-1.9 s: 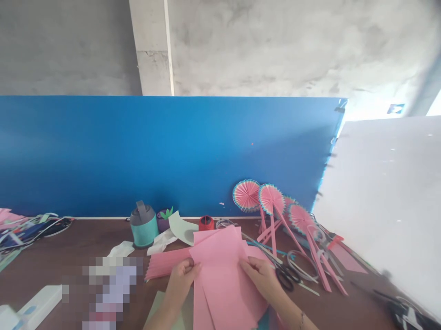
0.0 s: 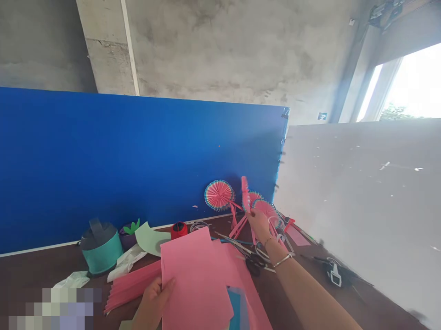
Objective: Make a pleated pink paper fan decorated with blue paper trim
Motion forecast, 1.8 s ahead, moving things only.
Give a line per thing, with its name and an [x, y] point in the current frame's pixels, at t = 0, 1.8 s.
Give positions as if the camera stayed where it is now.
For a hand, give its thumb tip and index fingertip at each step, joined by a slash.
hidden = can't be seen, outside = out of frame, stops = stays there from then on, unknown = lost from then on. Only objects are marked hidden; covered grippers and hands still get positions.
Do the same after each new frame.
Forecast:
pink pleated fan with blue trim: [245, 194] [226, 177]
right hand: [249, 213]/[248, 219] [232, 196]/[230, 201]

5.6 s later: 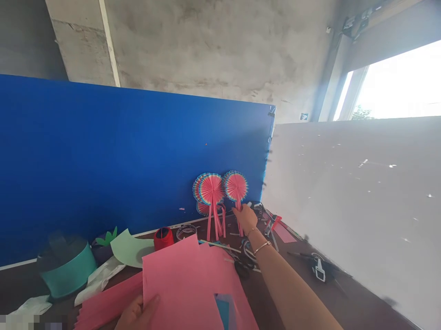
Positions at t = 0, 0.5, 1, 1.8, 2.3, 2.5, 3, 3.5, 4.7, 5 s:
pink paper sheet: hidden [180, 295] [174, 317] outside outside [175, 313] outside outside outside outside
pink paper sheet: hidden hidden hidden hidden [182, 310] [191, 302] hidden hidden hidden hidden
right hand: [234, 209]/[239, 211] [237, 214]/[238, 214] [197, 272]/[211, 276] [202, 271]/[211, 278] [202, 272]/[206, 276] [207, 265]/[218, 272] [222, 324]/[238, 320] [219, 301]/[235, 315] [220, 295]/[221, 286] [223, 281]/[218, 278]

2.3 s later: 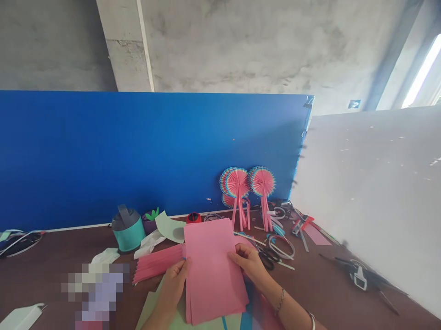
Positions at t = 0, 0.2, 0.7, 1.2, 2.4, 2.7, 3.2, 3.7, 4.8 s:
pink paper sheet: [214, 270] [219, 262] [229, 298] [229, 298] [235, 304] [234, 300] [238, 287] [235, 291] [235, 291]
white tape roll: hidden hidden [212, 221] [212, 221] [212, 221] [212, 221] [212, 221] [211, 221] [226, 223]
left hand: [194, 257]/[196, 273] [193, 258]/[196, 263] [208, 283]/[210, 270] [210, 297]/[216, 277] [217, 306]/[222, 290] [226, 318]/[226, 301] [230, 323]/[228, 305] [222, 307]/[228, 300] [217, 320]/[226, 307]
right hand: [229, 253]/[232, 258] [233, 249]/[243, 257] [247, 298]/[263, 299] [244, 281]/[259, 296] [244, 277]/[245, 270] [248, 266]/[243, 263] [230, 270]/[227, 272] [217, 226]/[212, 224] [230, 231]/[227, 225]

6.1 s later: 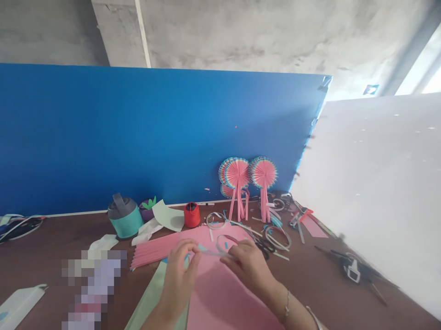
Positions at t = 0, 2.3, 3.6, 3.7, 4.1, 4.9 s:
white tape roll: [227, 244] hidden [230, 228] stops
white tape strip: [210, 253] hidden [223, 257] [224, 258] stops
right hand: [222, 258]/[232, 265] [237, 217]/[233, 216] [256, 258]/[252, 250] [258, 260]/[252, 251] [259, 264]/[251, 251] [260, 265]/[250, 251]

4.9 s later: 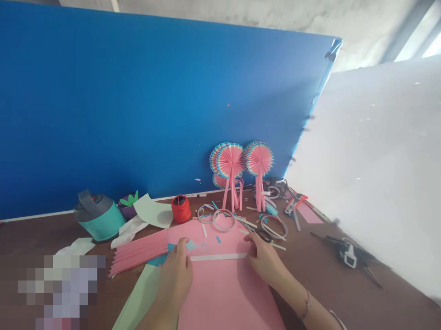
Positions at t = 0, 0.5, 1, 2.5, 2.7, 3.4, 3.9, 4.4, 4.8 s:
pink paper sheet: [226, 295] [226, 295] [226, 295] [226, 295] [226, 295] [225, 299] [223, 290] [210, 263] [203, 284]
white tape strip: [218, 257] [219, 257] [219, 257] [222, 257] [222, 257] [216, 255] [215, 242] [206, 228] [200, 245]
left hand: [181, 259]/[188, 242] [182, 260]/[189, 243] [181, 260]/[191, 243] [183, 259]/[188, 256] [183, 258]/[188, 255] [186, 261]/[186, 263] [182, 250]/[178, 257] [175, 242]/[176, 244] [184, 248]/[188, 242]
right hand: [256, 258]/[246, 244] [256, 259]/[245, 243] [256, 261]/[245, 243] [264, 253]/[256, 248] [260, 250]/[251, 248] [247, 249]/[246, 253] [248, 234]/[248, 242] [240, 220]/[241, 230] [217, 240]/[211, 235]

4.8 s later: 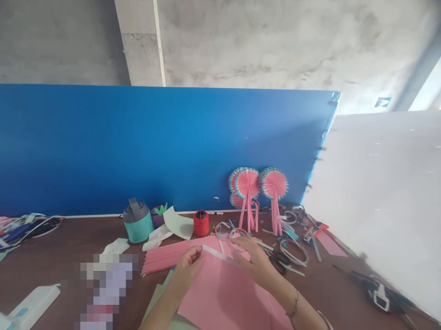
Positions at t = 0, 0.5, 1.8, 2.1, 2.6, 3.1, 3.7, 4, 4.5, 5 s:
pink paper sheet: [224, 291] [223, 295] [237, 316] [240, 314] [244, 310] [246, 310] [248, 308] [250, 307] stops
white tape strip: [220, 256] [222, 254] [260, 280] [258, 272] [256, 267] [254, 265] [251, 262] stops
left hand: [207, 255]/[209, 253] [203, 258]/[204, 251] [214, 271]/[220, 277] [214, 272]/[220, 276] [214, 271]/[221, 273] [215, 272]/[221, 274] [214, 272]/[221, 272] [215, 272]/[222, 271] [217, 268]/[222, 270] [217, 269]/[223, 273]

